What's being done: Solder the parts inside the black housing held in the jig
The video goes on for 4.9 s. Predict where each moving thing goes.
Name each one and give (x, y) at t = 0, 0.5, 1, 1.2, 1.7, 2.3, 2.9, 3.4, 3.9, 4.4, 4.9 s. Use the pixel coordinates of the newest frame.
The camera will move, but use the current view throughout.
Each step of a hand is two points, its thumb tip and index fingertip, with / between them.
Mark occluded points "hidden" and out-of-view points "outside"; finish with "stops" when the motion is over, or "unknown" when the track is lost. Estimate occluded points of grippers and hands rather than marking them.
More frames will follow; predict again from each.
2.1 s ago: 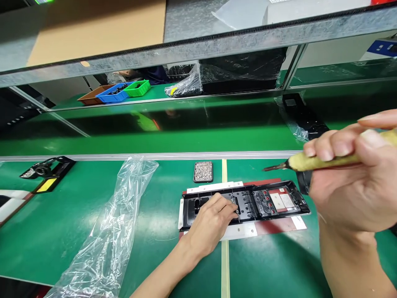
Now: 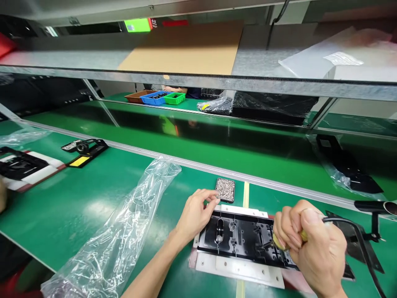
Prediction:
small metal insert: hidden hidden hidden hidden hidden hidden hidden hidden hidden (224, 185) (237, 245)
left hand: (217, 199)/(221, 197) (226, 191)/(227, 197) (225, 192)/(229, 196) (240, 203)/(244, 207) (260, 226)/(260, 235) (257, 227)/(257, 235) (219, 186)/(222, 187) (225, 187)/(226, 192) (223, 183)/(224, 187) (221, 188)/(224, 189) (239, 240)/(239, 245)

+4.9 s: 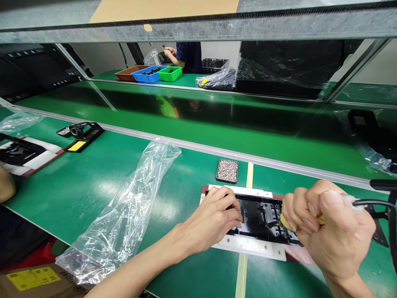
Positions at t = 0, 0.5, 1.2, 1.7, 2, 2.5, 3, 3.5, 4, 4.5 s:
small metal insert: hidden hidden hidden hidden hidden (226, 169) (239, 202) stops
left hand: (242, 219)/(242, 223) (239, 221)/(242, 223) (231, 203)/(235, 200) (224, 168)/(225, 172) (227, 168)/(225, 173) (223, 173)/(226, 174) (237, 200)/(234, 207) (238, 204)/(239, 207) (236, 210)/(238, 205) (236, 214)/(240, 206)

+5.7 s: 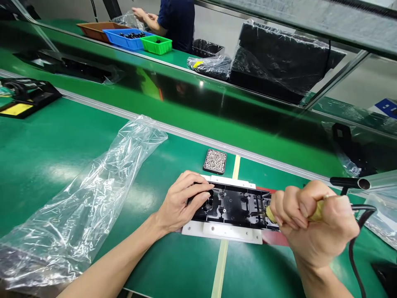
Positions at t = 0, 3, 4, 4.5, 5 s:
yellow-handled soldering iron: (287, 213) (316, 212) (290, 211) (287, 212) (286, 214)
right hand: (328, 188)/(310, 218) (306, 197)/(295, 216) (324, 188)/(305, 218) stops

